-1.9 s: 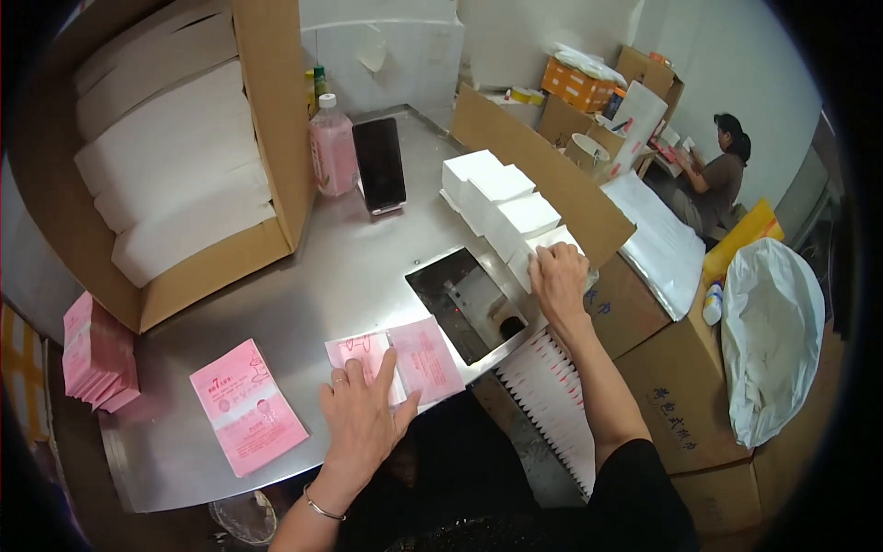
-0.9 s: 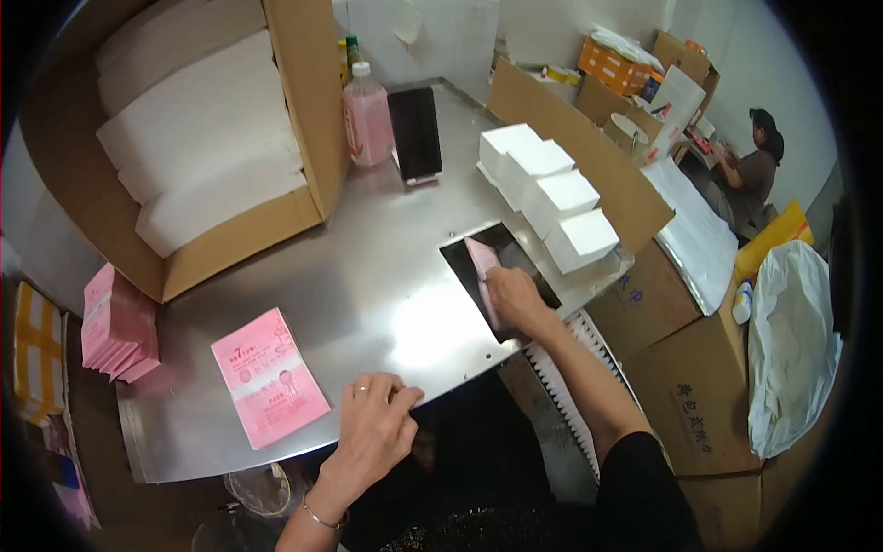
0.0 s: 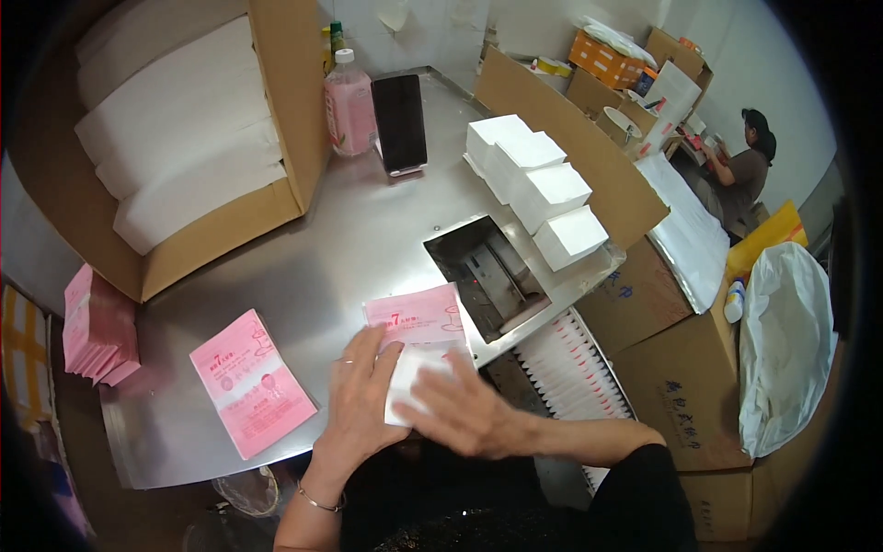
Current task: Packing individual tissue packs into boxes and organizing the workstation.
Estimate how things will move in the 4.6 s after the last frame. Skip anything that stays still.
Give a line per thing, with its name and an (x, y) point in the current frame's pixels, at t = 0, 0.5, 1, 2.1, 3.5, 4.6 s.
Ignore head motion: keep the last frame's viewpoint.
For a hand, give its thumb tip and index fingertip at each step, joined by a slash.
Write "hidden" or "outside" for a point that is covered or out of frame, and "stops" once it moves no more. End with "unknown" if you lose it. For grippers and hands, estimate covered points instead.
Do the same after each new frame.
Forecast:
pink tissue wrapper: (418, 345) (404, 341) (426, 341) (508, 280) hidden hidden
pink tissue wrapper: (251, 384) (251, 384) (251, 384) (251, 374) (396, 339) (389, 315)
left hand: (408, 400)/(400, 349) (397, 372)/(390, 330) (420, 380)/(408, 349) (252, 413)/(251, 393) (399, 367)/(367, 324) (402, 382)/(384, 320)
right hand: (436, 409)/(421, 392) (552, 239)/(560, 229) (570, 250)/(568, 225) (556, 241)/(562, 245) (393, 356)/(385, 342) (389, 339)/(375, 318)

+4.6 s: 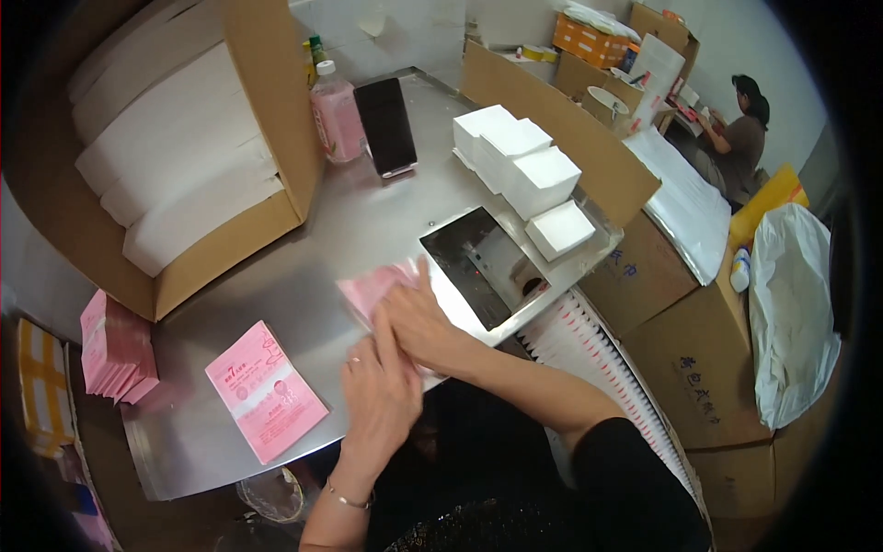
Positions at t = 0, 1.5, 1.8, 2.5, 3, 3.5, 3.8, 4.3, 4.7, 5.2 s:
pink tissue wrapper: (390, 310) (349, 324) (349, 324) (349, 324) (349, 324) (349, 324) (349, 324) hidden hidden hidden
row of tissue packs: hidden (664, 479) (664, 479) (664, 479) (664, 479) (664, 479) (655, 476) (649, 463) (662, 506) outside
left hand: (410, 375)/(387, 316) (493, 397)/(516, 378) (585, 487)/(615, 481) (622, 514)/(649, 469) (617, 489)/(638, 451) (611, 471)/(626, 431) (613, 447)/(609, 400) (606, 425)/(614, 373) (619, 463)/(636, 408) outside
right hand: (395, 335)/(380, 316) (653, 498)/(668, 508) (646, 499)/(669, 505) (649, 495)/(673, 504) (652, 495)/(675, 504) (653, 495)/(677, 503) (655, 497)/(677, 506) (652, 473)/(666, 481) (642, 516)/(654, 532) outside

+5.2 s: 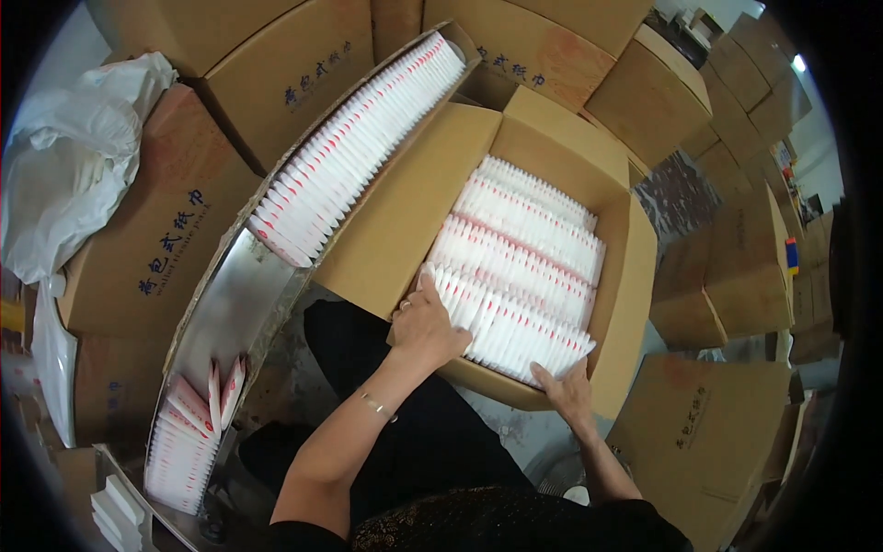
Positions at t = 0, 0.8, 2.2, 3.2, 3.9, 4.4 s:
row of tissue packs: (508, 331) (491, 319) stops
row of tissue packs: (331, 179) (327, 162) (327, 181) (318, 199) (552, 195) (556, 194)
left hand: (456, 334)/(423, 284) (311, 236)/(254, 236) (318, 239)/(254, 240) (301, 279)/(229, 273) (509, 189)/(498, 173) (446, 220)/(449, 190)
right hand: (544, 363)/(568, 346) (343, 207)/(350, 184) (389, 130)/(383, 127) (354, 193)/(390, 129) (580, 216)/(610, 224) (528, 169)/(539, 156)

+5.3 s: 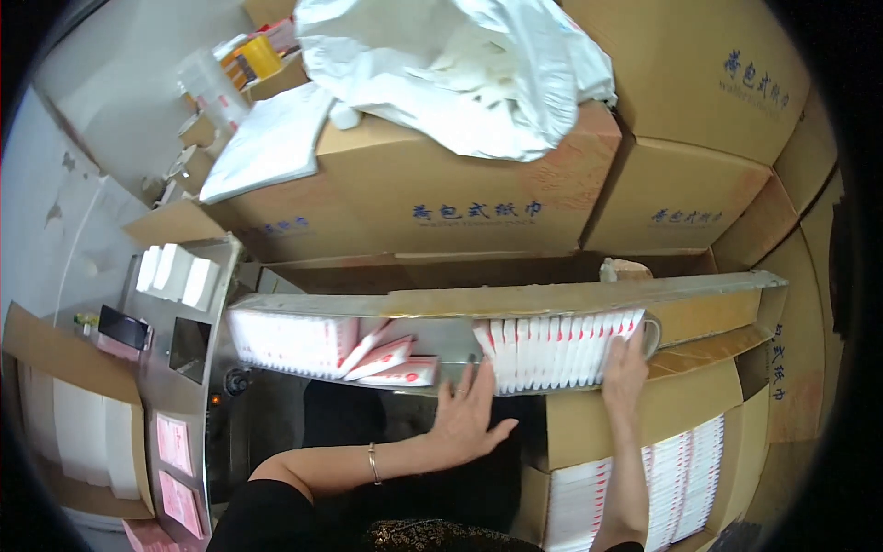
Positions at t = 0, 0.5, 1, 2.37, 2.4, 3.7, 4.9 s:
row of tissue packs: (559, 352) (429, 354) (430, 352) (394, 349) (395, 348) (606, 490) hidden
roll of clear tape: (646, 335) (544, 347) (544, 347) (544, 347) (544, 347) (544, 347) (348, 334)
left hand: (508, 421)/(486, 361) (407, 375)/(366, 327) (434, 384)/(419, 340) (366, 359)/(338, 328) (362, 361)/(336, 329) (546, 459)/(563, 394) (307, 471)/(299, 447)
right hand: (621, 336)/(646, 312) (481, 357)/(542, 318) (479, 349)/(540, 319) (492, 338)/(545, 312) (494, 338)/(548, 313) (612, 508)/(652, 501) (386, 325)/(390, 296)

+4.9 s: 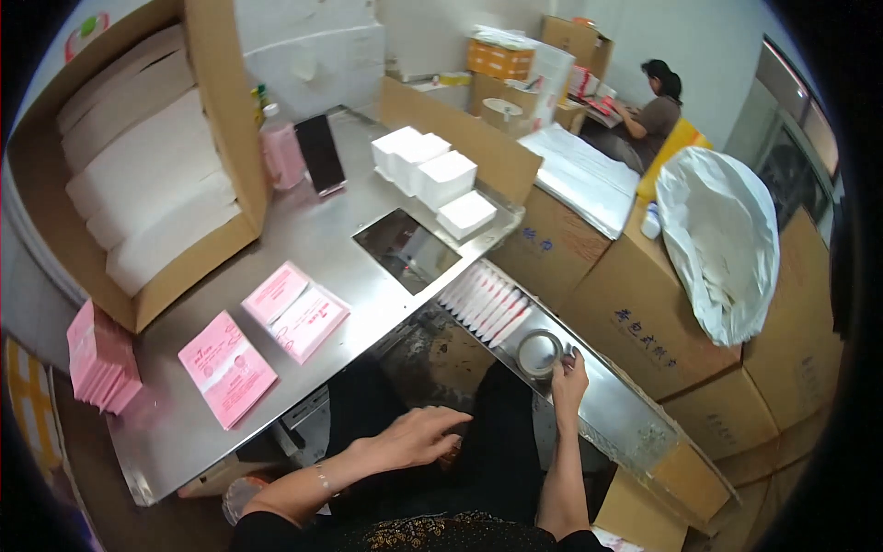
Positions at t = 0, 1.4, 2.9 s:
pink tissue wrapper: (295, 310) (347, 308) (352, 307)
folded white tissues: (468, 210) (468, 210) (372, 330)
left hand: (453, 437)/(465, 413) (379, 331)/(362, 307) (376, 351)/(354, 320)
right hand: (559, 366)/(573, 350) (453, 261)/(447, 254) (405, 339)/(383, 322)

